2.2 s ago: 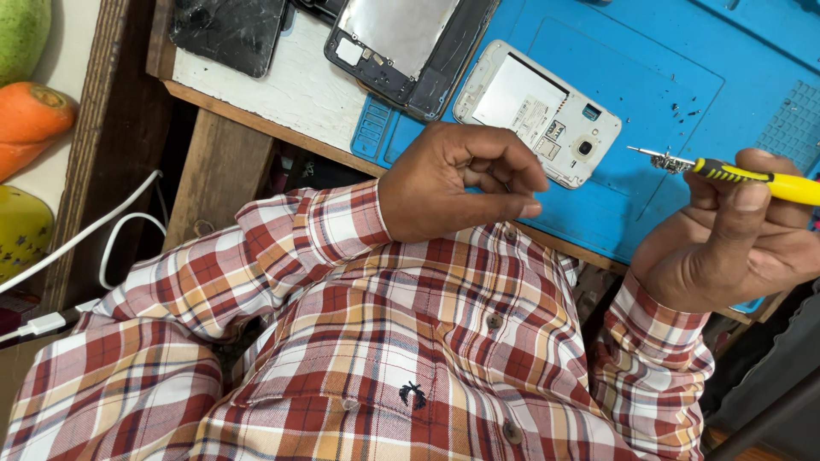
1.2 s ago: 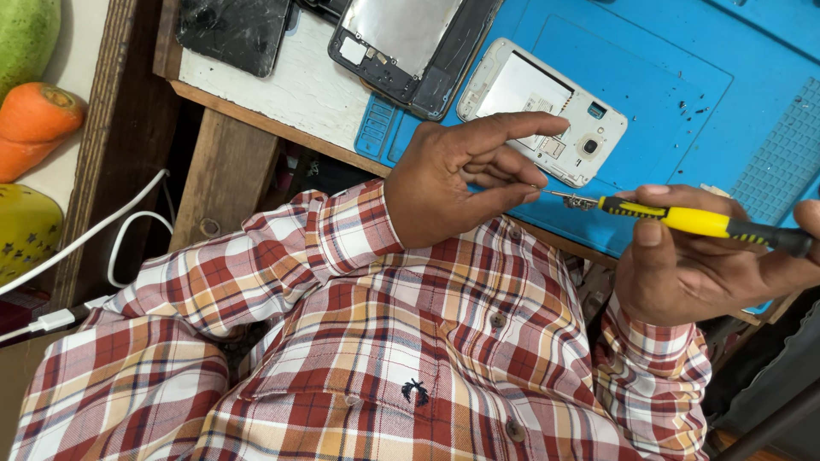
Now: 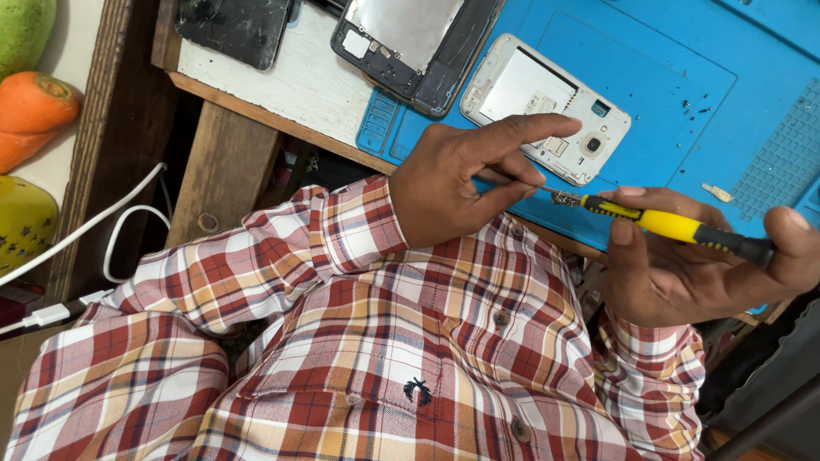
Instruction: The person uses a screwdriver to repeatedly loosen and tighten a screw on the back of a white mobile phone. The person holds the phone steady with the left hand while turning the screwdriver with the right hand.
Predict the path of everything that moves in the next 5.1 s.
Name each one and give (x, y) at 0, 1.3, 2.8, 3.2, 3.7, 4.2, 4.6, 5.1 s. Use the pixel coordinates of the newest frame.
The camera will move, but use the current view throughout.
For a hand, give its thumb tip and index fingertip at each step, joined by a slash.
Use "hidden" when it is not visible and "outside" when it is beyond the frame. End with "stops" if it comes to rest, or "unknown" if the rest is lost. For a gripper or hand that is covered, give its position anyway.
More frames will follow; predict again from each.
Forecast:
yellow and black screwdriver: (660, 223) (655, 199) (667, 206) (665, 208) (654, 213) (648, 220) (648, 218) (785, 184)
left hand: (534, 195)/(568, 120) (521, 188)/(540, 169) (530, 205)/(528, 192) (532, 204)/(527, 191) (527, 201)/(523, 191) (524, 201)/(523, 189) (528, 202)/(524, 187) (528, 192)/(535, 166)
right hand: (633, 214)/(776, 227) (634, 205)/(748, 175) (641, 209)/(768, 195) (637, 209)/(768, 196) (628, 210)/(751, 200) (615, 215)/(739, 219) (616, 209)/(746, 216) (750, 176)/(751, 169)

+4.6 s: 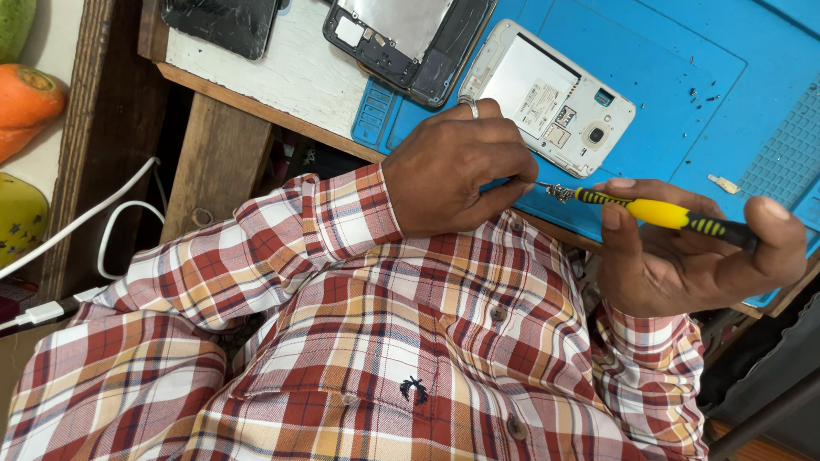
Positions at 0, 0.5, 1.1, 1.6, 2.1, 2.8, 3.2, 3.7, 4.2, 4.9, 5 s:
yellow and black screwdriver: (651, 211) (791, 177) (773, 166) (766, 168) (759, 169) (747, 176) (743, 171) (739, 162) (727, 161) stops
white phone without back cover: (547, 97) (548, 100) (539, 121) stops
left hand: (528, 194)/(524, 179) (528, 184)/(535, 157) (522, 181)/(537, 154) (523, 183)/(530, 155) stops
right hand: (618, 202)/(751, 209) (756, 168)/(757, 160) (737, 162)/(735, 159) (727, 160)/(781, 163) (721, 164)/(810, 174) (712, 169)/outside (705, 166)/outside (691, 176)/outside (684, 168)/outside (668, 162)/outside (672, 158)/outside

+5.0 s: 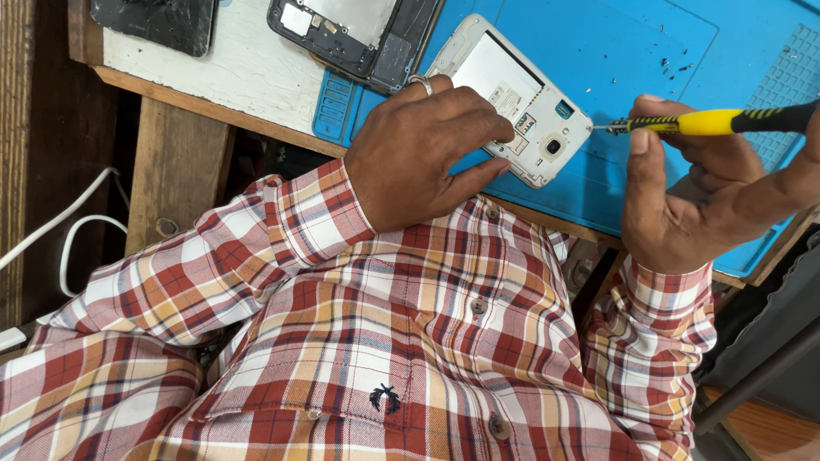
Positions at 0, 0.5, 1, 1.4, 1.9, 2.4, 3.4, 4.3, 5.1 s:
yellow and black screwdriver: (702, 123) (735, 120) (782, 98) (680, 109) (669, 112) (686, 142) (667, 171) (726, 131) (664, 146)
left hand: (504, 169)/(502, 135) (504, 170)/(502, 136) (504, 173)/(504, 141) (513, 190)/(528, 166) (515, 193)/(516, 172) (516, 200)/(511, 160) (511, 187)/(515, 161) (510, 185)/(511, 147) (518, 188)/(510, 163)
right hand: (650, 128)/(815, 122) (667, 135)/outside (721, 112)/(754, 114) (628, 135)/(764, 97) (616, 143)/(759, 98) (626, 152)/(756, 143) (605, 160)/(632, 157) (675, 138)/outside (617, 158)/(766, 152)

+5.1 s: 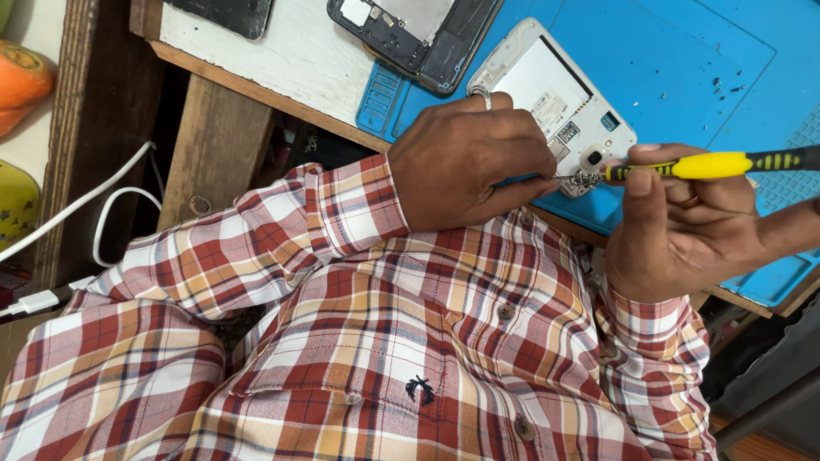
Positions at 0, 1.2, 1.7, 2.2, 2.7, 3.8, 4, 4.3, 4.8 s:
yellow and black screwdriver: (702, 166) (790, 155) (768, 158) (763, 156) (758, 146) (754, 142) (753, 146) (743, 150) (752, 146)
right hand: (651, 175)/(809, 182) (730, 146)/outside (715, 147)/outside (705, 148)/outside (702, 151)/outside (688, 153)/outside (685, 154)/outside (677, 154)/outside (672, 150)/outside

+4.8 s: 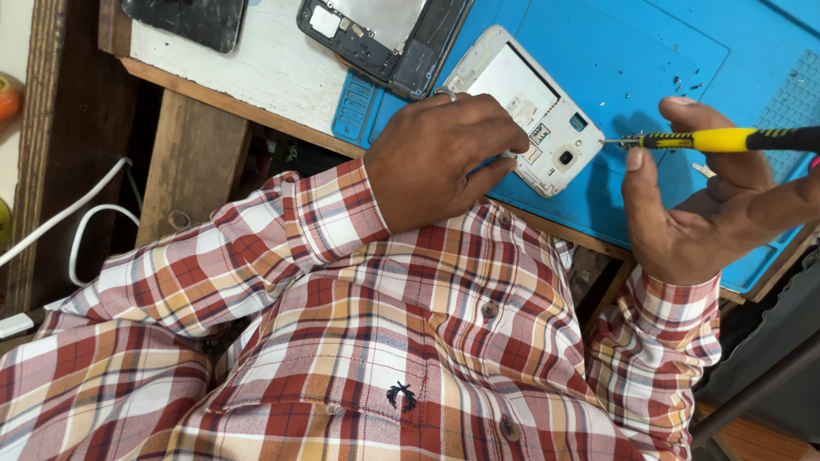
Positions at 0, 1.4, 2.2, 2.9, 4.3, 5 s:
yellow and black screwdriver: (716, 140) (710, 143) (711, 144) (723, 131) (758, 131) (660, 142)
left hand: (511, 166)/(518, 146) (511, 168)/(518, 150) (512, 166)/(517, 149) (509, 167)/(514, 149) (511, 177)/(511, 153) (529, 205)/(532, 170)
right hand: (643, 147)/outside (650, 150)/(809, 143) (654, 145)/outside (658, 143)/outside (683, 138)/outside (610, 151)/(768, 100)

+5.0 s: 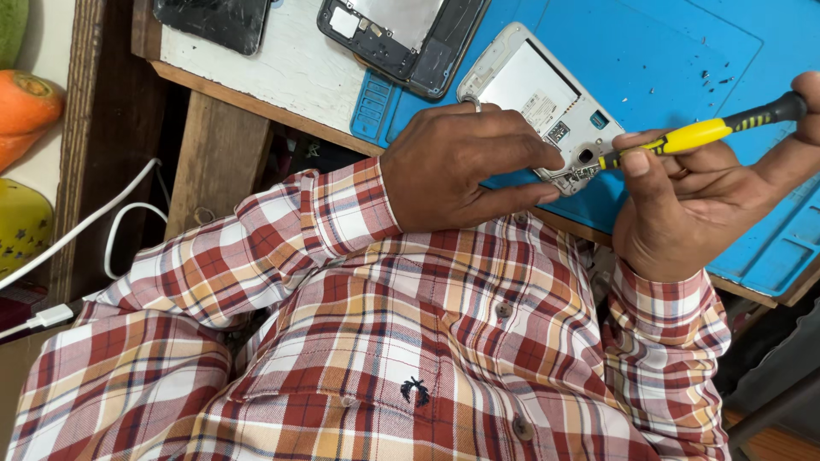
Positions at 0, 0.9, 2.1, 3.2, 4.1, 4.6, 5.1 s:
yellow and black screwdriver: (688, 137) (640, 173) (633, 163) (599, 164) (592, 167) (596, 164) (614, 153)
left hand: (548, 202)/(551, 167) (545, 187)/(552, 168) (537, 186)/(548, 170) (514, 172)/(522, 155) (511, 179)/(518, 166) (513, 175)/(511, 163) (517, 164)/(519, 154)
right hand: (634, 147)/(808, 92) (592, 172)/(730, 161) (597, 167)/(731, 147) (564, 160)/(689, 149) (556, 163)/(679, 148) (557, 163)/(682, 142) (582, 161)/(688, 124)

